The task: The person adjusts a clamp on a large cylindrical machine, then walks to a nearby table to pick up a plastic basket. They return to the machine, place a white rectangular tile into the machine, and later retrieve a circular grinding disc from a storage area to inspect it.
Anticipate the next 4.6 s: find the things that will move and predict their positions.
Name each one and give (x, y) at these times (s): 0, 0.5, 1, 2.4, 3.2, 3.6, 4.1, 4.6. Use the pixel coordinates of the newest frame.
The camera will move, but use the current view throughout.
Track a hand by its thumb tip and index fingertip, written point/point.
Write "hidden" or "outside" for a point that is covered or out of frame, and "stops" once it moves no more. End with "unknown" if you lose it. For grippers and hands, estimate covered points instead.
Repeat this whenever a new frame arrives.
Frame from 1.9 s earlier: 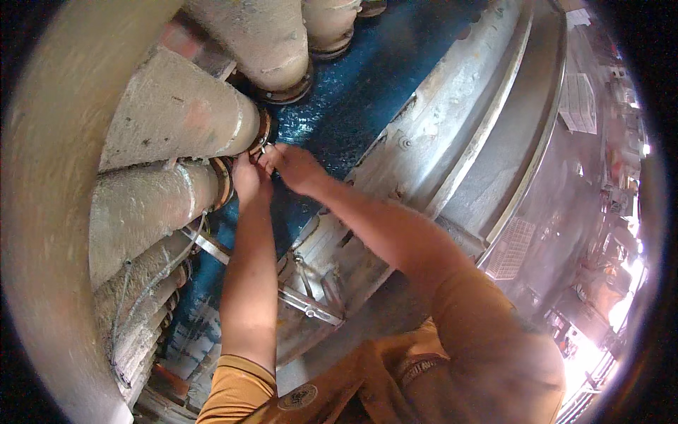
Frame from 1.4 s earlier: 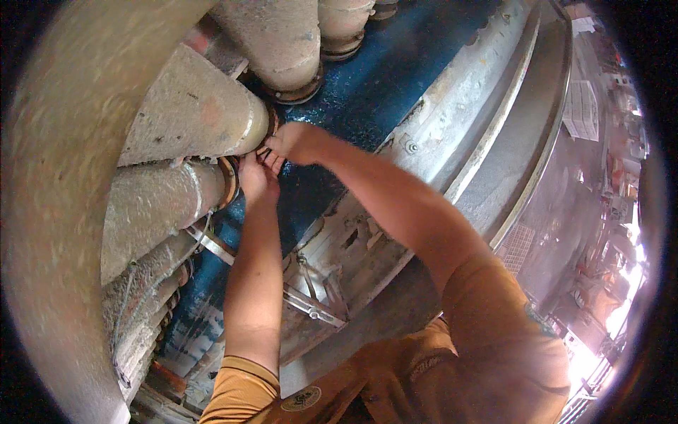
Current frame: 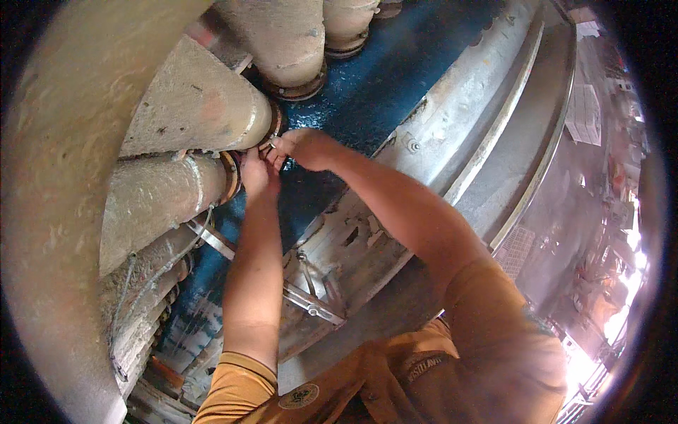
right hand: (278, 144)/(276, 157) (276, 140)/(282, 139) (272, 142)/(275, 150) (280, 149)/(276, 159) (271, 146)/(269, 157) (273, 139)/(284, 145) (268, 153)/(267, 153) (274, 139)/(286, 143)

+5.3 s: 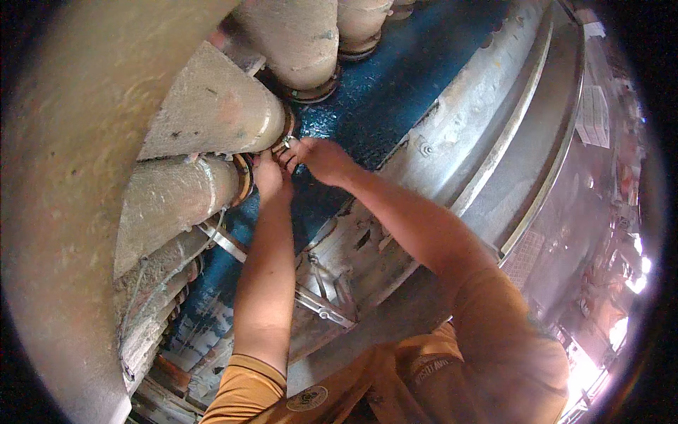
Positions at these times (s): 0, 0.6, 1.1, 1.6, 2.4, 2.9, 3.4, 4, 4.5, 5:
small silver open-end wrench: (290, 143) (283, 145) (289, 141) (280, 155) (286, 141) (289, 143) (282, 148) (290, 140) (286, 146) (288, 139)
right hand: (291, 149)/(291, 157) (283, 152)/(279, 160) (289, 143)/(305, 148) (285, 158)/(282, 172) (281, 138)/(294, 150) (289, 143)/(284, 158) (281, 143)/(283, 159) (288, 140)/(300, 149) (284, 155)/(286, 158) (289, 137)/(302, 139)

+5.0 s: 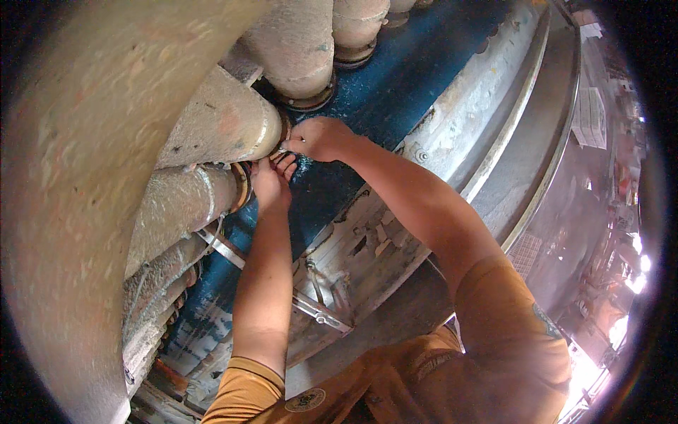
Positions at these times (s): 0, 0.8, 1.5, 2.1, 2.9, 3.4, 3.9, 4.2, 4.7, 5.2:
right hand: (287, 144)/(300, 145) (289, 144)/(302, 152) (295, 152)/(290, 167) (283, 159)/(276, 168) (284, 157)/(278, 166) (294, 149)/(298, 158) (285, 161)/(277, 170) (294, 147)/(296, 166) (285, 154)/(279, 165) (288, 147)/(306, 156)

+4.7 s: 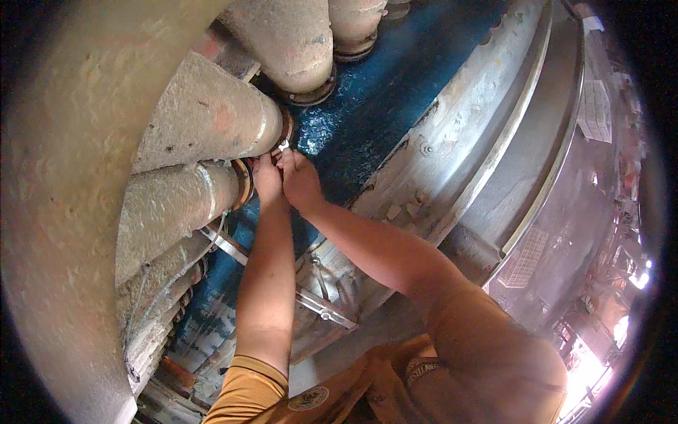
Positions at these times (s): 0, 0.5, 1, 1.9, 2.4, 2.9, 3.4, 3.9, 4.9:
right hand: (287, 150)/(281, 161) (290, 143)/(308, 151) (286, 152)/(280, 161) (289, 156)/(282, 161) (296, 141)/(310, 151) (290, 148)/(296, 157) (297, 153)/(297, 161) (290, 145)/(293, 160) (291, 146)/(292, 162)

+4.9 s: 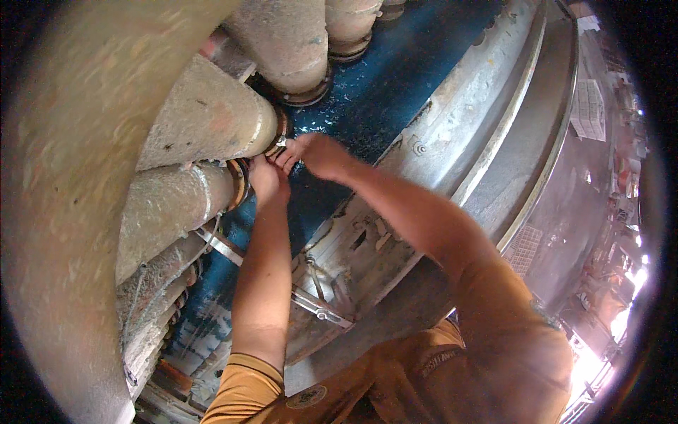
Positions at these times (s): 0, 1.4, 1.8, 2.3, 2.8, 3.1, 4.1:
right hand: (286, 147)/(286, 162) (293, 145)/(301, 157) (291, 147)/(297, 151) (293, 146)/(303, 160) (293, 154)/(291, 157) (288, 151)/(281, 164) (287, 154)/(284, 170)

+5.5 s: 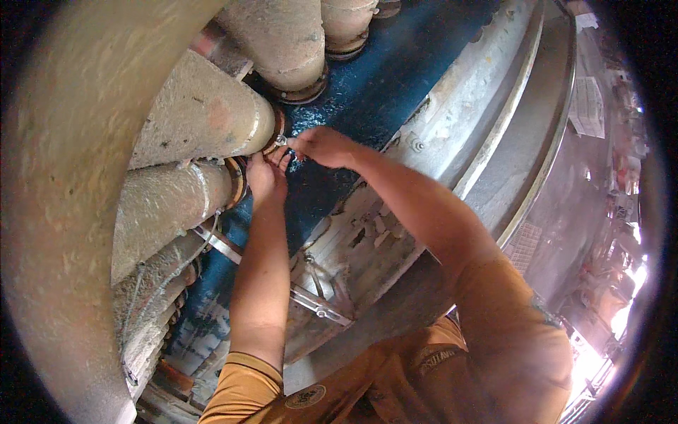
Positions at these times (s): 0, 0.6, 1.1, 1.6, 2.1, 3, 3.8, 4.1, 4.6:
right hand: (290, 142)/(300, 157) (284, 153)/(279, 162) (287, 140)/(305, 153) (288, 137)/(302, 146) (289, 148)/(287, 159) (283, 151)/(279, 161) (286, 157)/(283, 168) (291, 139)/(305, 149) (287, 151)/(288, 161)

